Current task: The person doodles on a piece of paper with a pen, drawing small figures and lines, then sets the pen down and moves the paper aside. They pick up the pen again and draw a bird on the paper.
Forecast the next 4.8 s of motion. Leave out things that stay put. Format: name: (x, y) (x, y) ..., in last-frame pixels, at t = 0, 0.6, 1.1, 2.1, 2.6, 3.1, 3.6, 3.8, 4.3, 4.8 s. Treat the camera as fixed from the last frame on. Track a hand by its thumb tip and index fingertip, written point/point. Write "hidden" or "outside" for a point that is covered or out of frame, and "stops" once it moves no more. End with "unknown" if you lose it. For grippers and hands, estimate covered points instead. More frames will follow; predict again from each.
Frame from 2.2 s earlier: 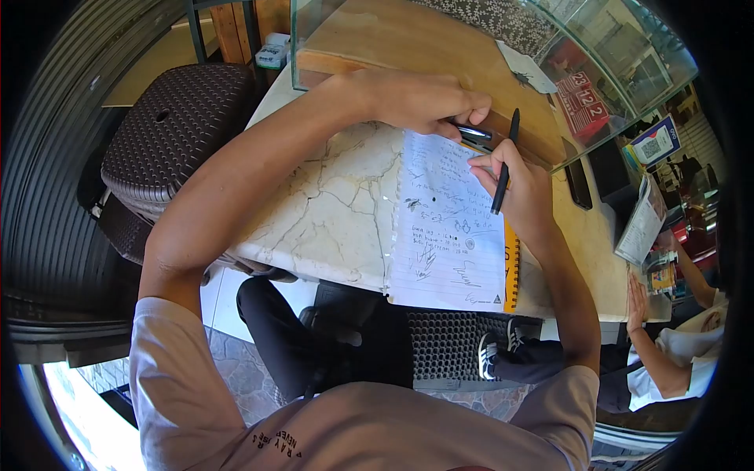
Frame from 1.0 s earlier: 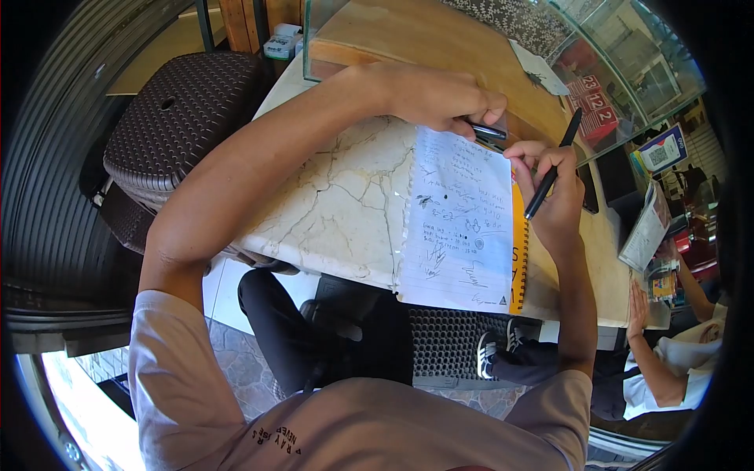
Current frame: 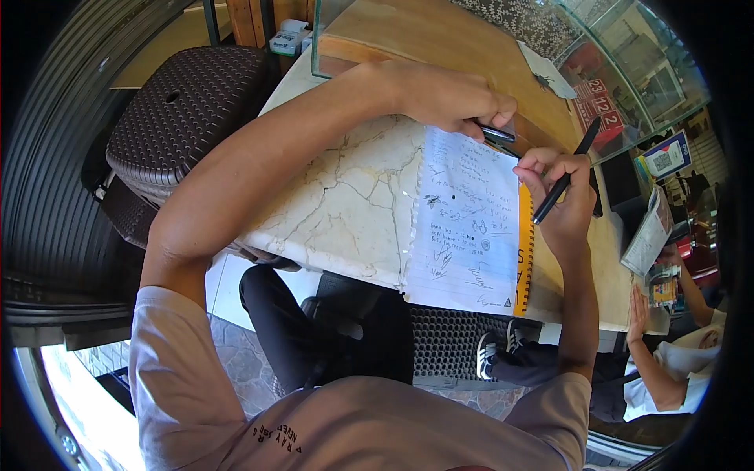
black pen: (568, 173) (557, 173) (555, 174) (565, 176) (566, 174) (564, 168) (567, 168) (567, 169) (622, 189) (637, 180)
right hand: (518, 170)/(551, 174) (524, 172)/(543, 180) (511, 179)/(536, 186) (515, 175)/(545, 187) (519, 173)/(551, 190) (515, 172)/(542, 177) (518, 169)/(540, 169) (520, 169)/(540, 170) (598, 156)/(612, 165) (633, 161)/(637, 157)

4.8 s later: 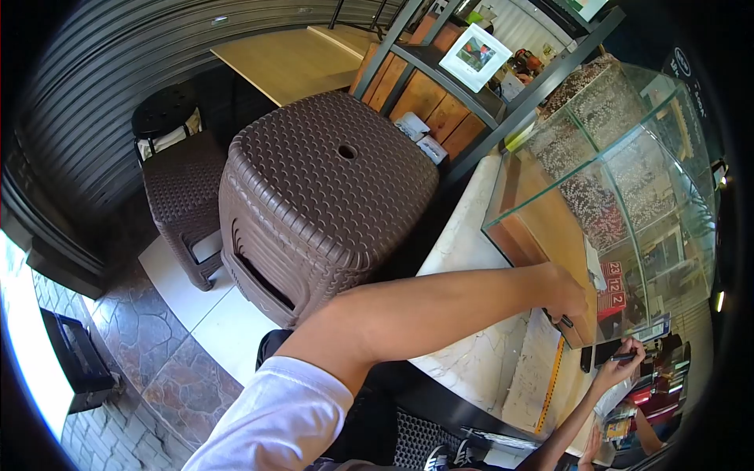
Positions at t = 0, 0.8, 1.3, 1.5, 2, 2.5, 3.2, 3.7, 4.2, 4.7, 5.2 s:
black pen: (627, 356) (620, 349) (618, 348) (617, 350) (606, 347) stops
left hand: (551, 324)/(566, 314) (551, 320)/(555, 323) (550, 318)/(555, 315) (549, 316)/(555, 315) (551, 316)/(557, 312) (558, 319)/(562, 321) stops
right hand: (628, 343)/(632, 341) (615, 352)/(625, 338) (615, 345)/(621, 338) (616, 341)/(620, 338) (607, 335)/(610, 334) (604, 337)/(610, 334) (600, 340)/(607, 334) stops

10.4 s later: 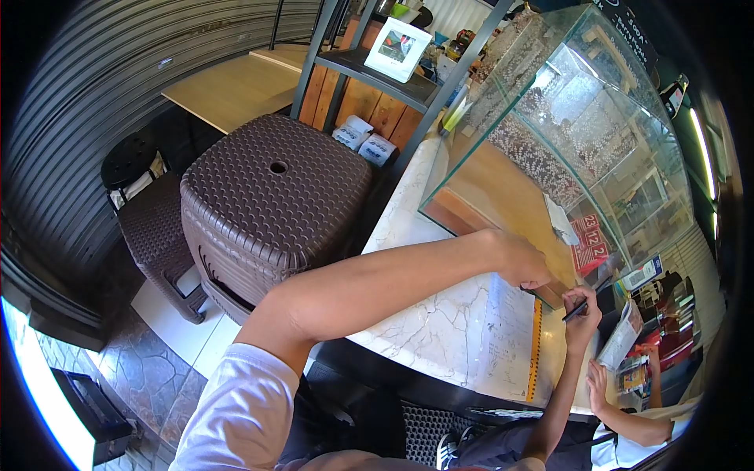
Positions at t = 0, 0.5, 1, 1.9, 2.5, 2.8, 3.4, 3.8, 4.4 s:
left hand: (519, 284)/(526, 284) (518, 282)/(525, 284) (519, 282)/(525, 284) (517, 281)/(524, 284) (516, 282)/(524, 284) (516, 283)/(523, 287) (519, 282)/(531, 281) (531, 283)/(544, 284) (546, 279)/(557, 274)
right hand: (565, 296)/(574, 290) (565, 296)/(573, 289) (564, 298)/(570, 291) (568, 294)/(572, 292) (576, 293)/(580, 293) (575, 294)/(580, 293) (571, 294)/(578, 292) (562, 299)/(573, 296) (559, 286)/(570, 274)

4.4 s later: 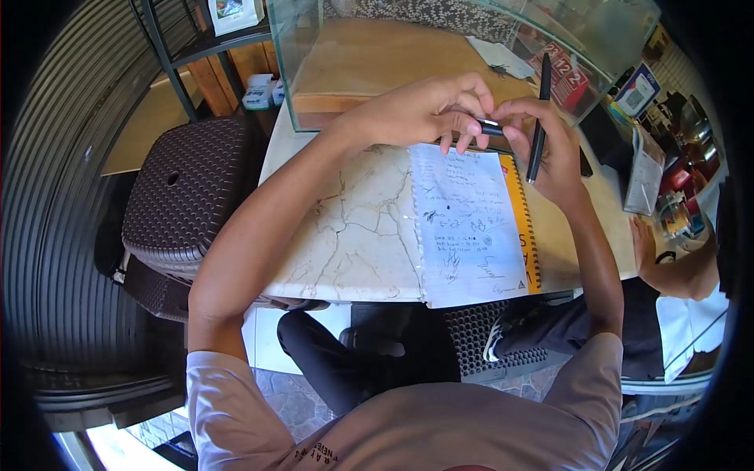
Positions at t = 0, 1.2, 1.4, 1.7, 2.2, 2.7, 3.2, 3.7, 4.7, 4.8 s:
black pen: (541, 121) (532, 146) (529, 147) (530, 146) (514, 147) (532, 162) (527, 159) (529, 175) (521, 175) (523, 175)
black pen cap: (490, 127) (487, 135) (484, 140) (488, 144) (503, 139) (527, 144) (517, 148) (519, 154) (499, 151) (497, 152)
left hand: (475, 128)/(490, 116) (471, 119)/(476, 119) (468, 130)/(473, 127) (471, 143)/(465, 138) (479, 145)/(475, 136) (496, 165)/(494, 132) (494, 148)/(489, 108) (484, 181)/(532, 140) (482, 177)/(507, 130) (483, 180)/(501, 128)
right hand: (500, 130)/(505, 109) (493, 150)/(503, 138) (491, 149)/(500, 138) (492, 146)/(500, 136) (484, 149)/(490, 143) (506, 153)/(506, 153) (503, 157)/(506, 161) (498, 162)/(500, 164) (495, 158)/(489, 158) (498, 158)/(491, 160)

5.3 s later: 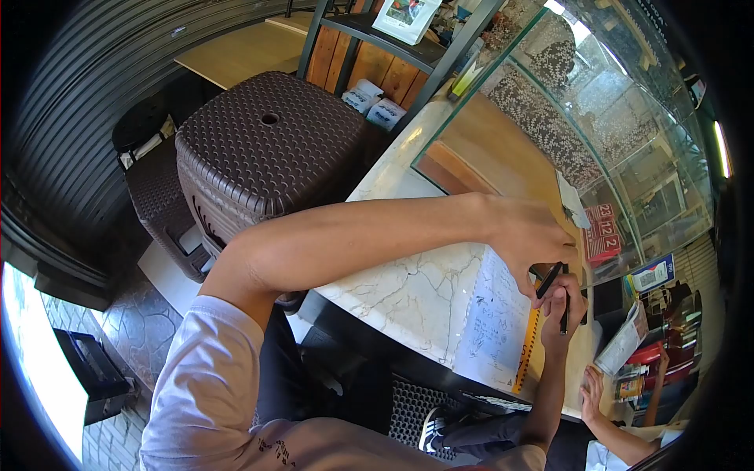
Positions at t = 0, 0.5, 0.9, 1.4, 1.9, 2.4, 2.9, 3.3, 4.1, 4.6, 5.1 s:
black pen: (565, 303) (571, 294) (560, 300) (563, 300) (552, 307) (535, 313) (557, 306) (524, 311) (541, 309) (546, 299) (551, 296)
black pen cap: (549, 280) (536, 261) (536, 258) (526, 266) (525, 268) (516, 272) (521, 266) (530, 258) (515, 266) (510, 270) (505, 275)
lined paper sheet with doodles: (494, 321) (494, 321) (494, 321) (494, 321) (494, 321) (494, 321) (494, 321) (494, 321) (474, 328) (481, 331) (473, 334)
left hand: (532, 296)/(554, 259) (516, 277)/(541, 244) (515, 273)/(538, 241) (508, 281)/(533, 248) (505, 281)/(531, 249) (499, 281)/(526, 248) (501, 279)/(527, 249) (510, 277)/(533, 249) (498, 277)/(517, 259) (504, 287)/(517, 271) (484, 294)/(518, 284)
right hand: (561, 287)/(548, 286) (551, 286)/(556, 279) (530, 293)/(542, 296) (543, 298)/(546, 298) (525, 312)/(535, 314) (511, 319)/(522, 317) (513, 310)/(534, 300) (490, 355)/(506, 318) (573, 312)/(519, 302) (521, 305)/(529, 288) (536, 302)/(525, 296)

